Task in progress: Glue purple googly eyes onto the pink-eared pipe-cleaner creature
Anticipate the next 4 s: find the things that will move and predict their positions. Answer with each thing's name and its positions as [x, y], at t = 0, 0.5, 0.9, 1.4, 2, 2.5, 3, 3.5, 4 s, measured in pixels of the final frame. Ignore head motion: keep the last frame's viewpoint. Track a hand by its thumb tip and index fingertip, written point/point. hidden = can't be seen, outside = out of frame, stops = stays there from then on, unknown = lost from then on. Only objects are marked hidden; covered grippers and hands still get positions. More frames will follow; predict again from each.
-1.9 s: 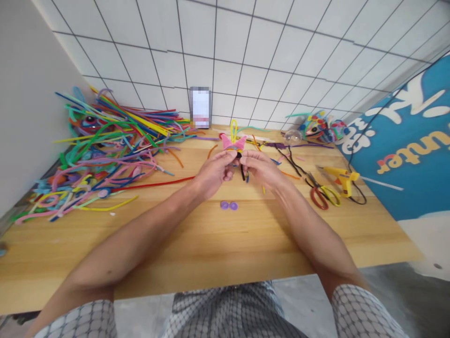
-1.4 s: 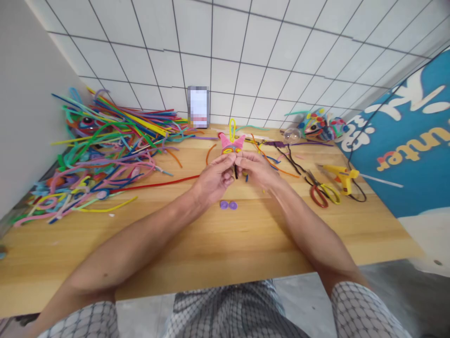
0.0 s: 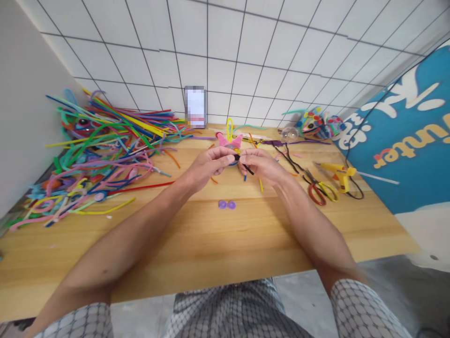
left hand: [239, 158]/[236, 157] [239, 156]/[232, 158] [239, 154]/[232, 157] [238, 155]/[230, 159] [240, 160]/[231, 161] [235, 148]/[230, 156] [240, 157]/[232, 160] [239, 159]/[233, 161] [234, 152]/[228, 157]

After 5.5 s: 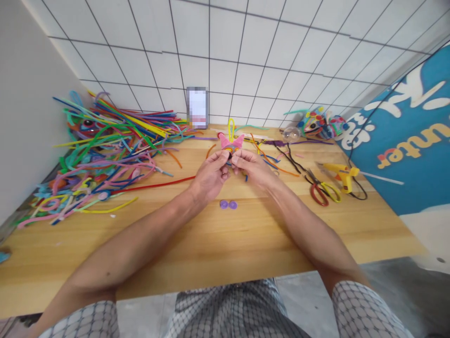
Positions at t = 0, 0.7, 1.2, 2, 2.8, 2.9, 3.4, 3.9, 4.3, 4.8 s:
right hand: [229, 158]/[234, 165] [229, 159]/[236, 166] [232, 161]/[236, 166] [234, 157]/[239, 148] [235, 154]/[235, 154] [234, 155]/[234, 153] [234, 156]/[236, 152] [231, 157]/[233, 154] stops

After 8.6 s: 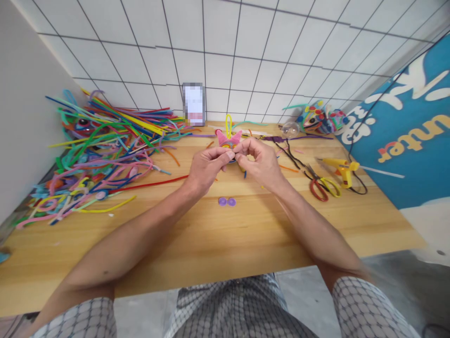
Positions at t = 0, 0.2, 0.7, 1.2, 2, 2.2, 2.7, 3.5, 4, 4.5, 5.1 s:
black pipe cleaner coil: [236, 154] [236, 152] [234, 151] [236, 152] [252, 170] [251, 177] [245, 186] [238, 190] [238, 192] stops
left hand: [236, 154]/[233, 157] [238, 153]/[234, 155] [235, 154]/[230, 157] [236, 153]/[231, 156] [253, 175]/[247, 175] [253, 179]/[246, 180] [247, 188]/[243, 191] [238, 192]/[236, 196] [239, 195]/[235, 198] [237, 195]/[233, 198] [234, 194]/[231, 199]
right hand: [236, 156]/[235, 155] [237, 154]/[237, 152] [235, 152]/[236, 148] [239, 145]/[242, 145] [253, 171]/[255, 163] [250, 179]/[253, 173] [245, 189]/[247, 179] [240, 186]/[242, 187] [238, 188]/[241, 190] [235, 192]/[240, 192] [234, 192]/[237, 186]

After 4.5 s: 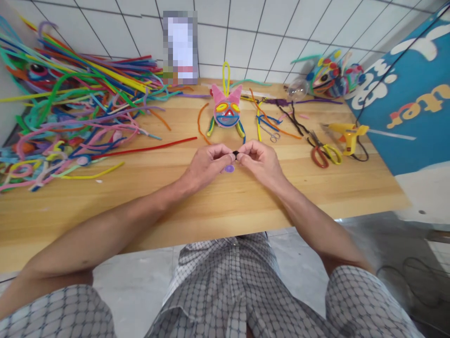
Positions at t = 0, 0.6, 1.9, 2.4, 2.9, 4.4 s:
black pipe cleaner coil: [236, 154] [233, 157] [232, 160] [252, 161] [242, 161] [233, 163]
left hand: [235, 158]/[231, 163] [232, 159]/[229, 164] [229, 160]/[228, 165] [227, 151]/[225, 159] [223, 147]/[222, 155] [212, 158]/[213, 166]
right hand: [233, 155]/[239, 156] [232, 156]/[235, 151] [232, 159]/[233, 158] [256, 156]/[256, 156] [249, 165]/[244, 157] [238, 169]/[232, 162]

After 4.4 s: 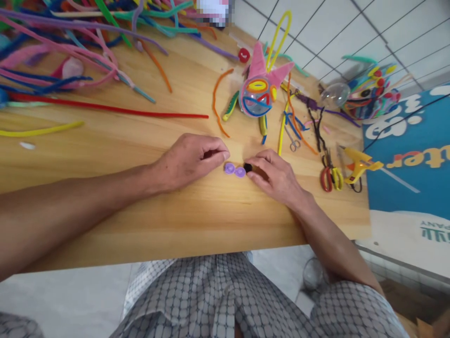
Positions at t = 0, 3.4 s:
black pipe cleaner coil: [247, 167] [357, 235]
left hand: [225, 156]/[222, 164] [334, 317]/[310, 301]
right hand: [248, 174]/[244, 163] [310, 149]/[303, 151]

